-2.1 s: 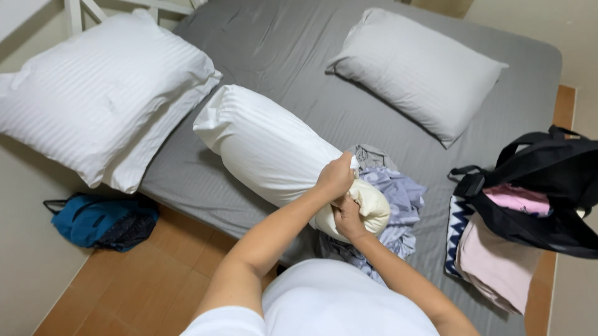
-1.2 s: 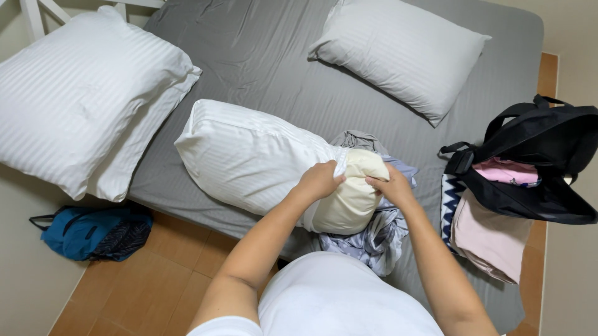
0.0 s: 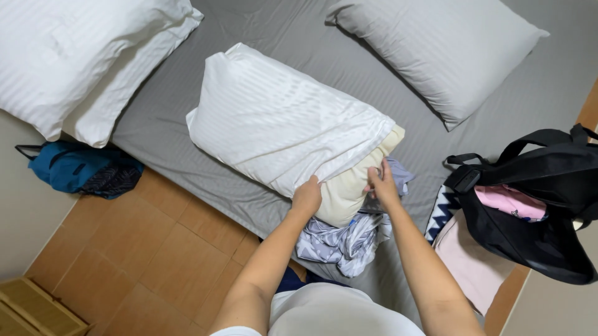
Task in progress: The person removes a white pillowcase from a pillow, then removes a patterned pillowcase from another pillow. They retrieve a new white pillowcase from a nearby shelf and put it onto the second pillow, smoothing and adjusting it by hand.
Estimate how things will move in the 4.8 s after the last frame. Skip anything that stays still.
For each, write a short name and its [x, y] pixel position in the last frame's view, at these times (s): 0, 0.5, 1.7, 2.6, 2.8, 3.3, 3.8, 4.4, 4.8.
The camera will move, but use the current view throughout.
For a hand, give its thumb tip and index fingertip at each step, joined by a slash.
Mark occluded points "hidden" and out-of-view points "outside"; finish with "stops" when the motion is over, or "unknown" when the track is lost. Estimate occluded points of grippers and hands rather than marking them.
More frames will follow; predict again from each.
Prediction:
cream pillow in white striped pillowcase: [290, 131] [295, 132] [253, 121] [253, 132] [252, 137] [245, 148] [251, 147] [286, 146] [282, 154]
left hand: [322, 184]/[316, 183] [313, 208]/[307, 197] [236, 186]/[245, 186] [250, 233]/[253, 236] [253, 243]/[252, 240] [262, 222]/[264, 222] [287, 214]/[274, 199] [309, 218]/[308, 210] [273, 184]/[274, 178]
right hand: [369, 167]/[377, 159] [347, 197]/[348, 211] [269, 183]/[266, 186] [287, 186]/[274, 174] [290, 189]/[277, 183] [339, 172]/[332, 178] [328, 184]/[323, 197] [375, 146]/[373, 142] [319, 168]/[324, 161]

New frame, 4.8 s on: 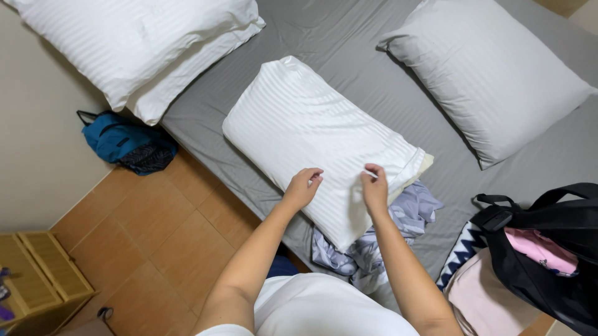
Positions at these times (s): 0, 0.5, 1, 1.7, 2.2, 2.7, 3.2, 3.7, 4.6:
cream pillow in white striped pillowcase: [322, 149] [322, 149] [322, 149] [300, 144] [302, 134] [297, 132] [289, 120] [296, 126] [305, 149]
left hand: [320, 178]/[321, 172] [262, 129]/[263, 128] [245, 92]/[244, 90] [247, 97]/[249, 97] [269, 62]/[271, 64] [277, 69]/[281, 73] [275, 62]/[279, 69] [284, 70]/[285, 66] [335, 131]/[339, 103]
right hand: [365, 172]/[370, 166] [296, 120]/[298, 117] [279, 69]/[281, 71] [293, 59]/[295, 61] [285, 59]/[295, 61] [284, 59]/[282, 58] [275, 60]/[274, 58] [327, 71]/[331, 75] [360, 162]/[375, 168]

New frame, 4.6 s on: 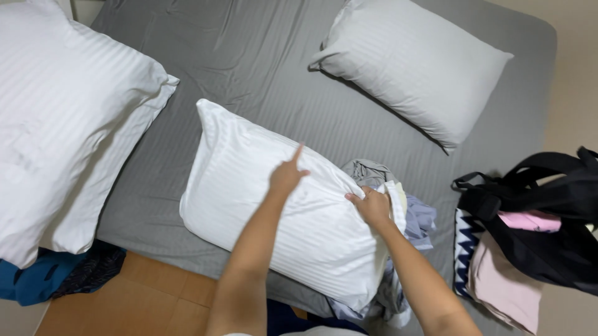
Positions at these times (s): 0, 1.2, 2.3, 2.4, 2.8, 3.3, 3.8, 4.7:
cream pillow in white striped pillowcase: [288, 205] [303, 238] [302, 216] [306, 219] [310, 237] [298, 279] [268, 293] [245, 271]
left hand: [309, 173]/[301, 144] [312, 280]/[312, 276] [364, 320]/[359, 305] [370, 321]/[365, 302] [380, 323]/[368, 315] outside outside [304, 335]/[307, 321]
right hand: [346, 196]/[360, 194] [373, 287]/[390, 284] [373, 283]/[371, 279] [379, 285]/[375, 278] [380, 297]/[373, 291] [366, 303]/[368, 289] [305, 303]/[299, 286] [346, 306]/[324, 289]

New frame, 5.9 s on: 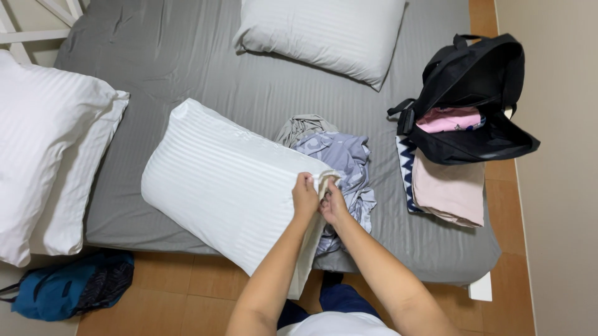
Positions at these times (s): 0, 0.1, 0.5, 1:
cream pillow in white striped pillowcase: [238, 187] [236, 187] [238, 192] [217, 227]
left hand: [310, 178]/[311, 177] [303, 168]/[306, 167] [298, 176]/[303, 173] [258, 185]/[252, 170]
right hand: [331, 179]/[320, 182] [315, 178]/[316, 171] [305, 167]/[307, 163] [265, 217]/[253, 203]

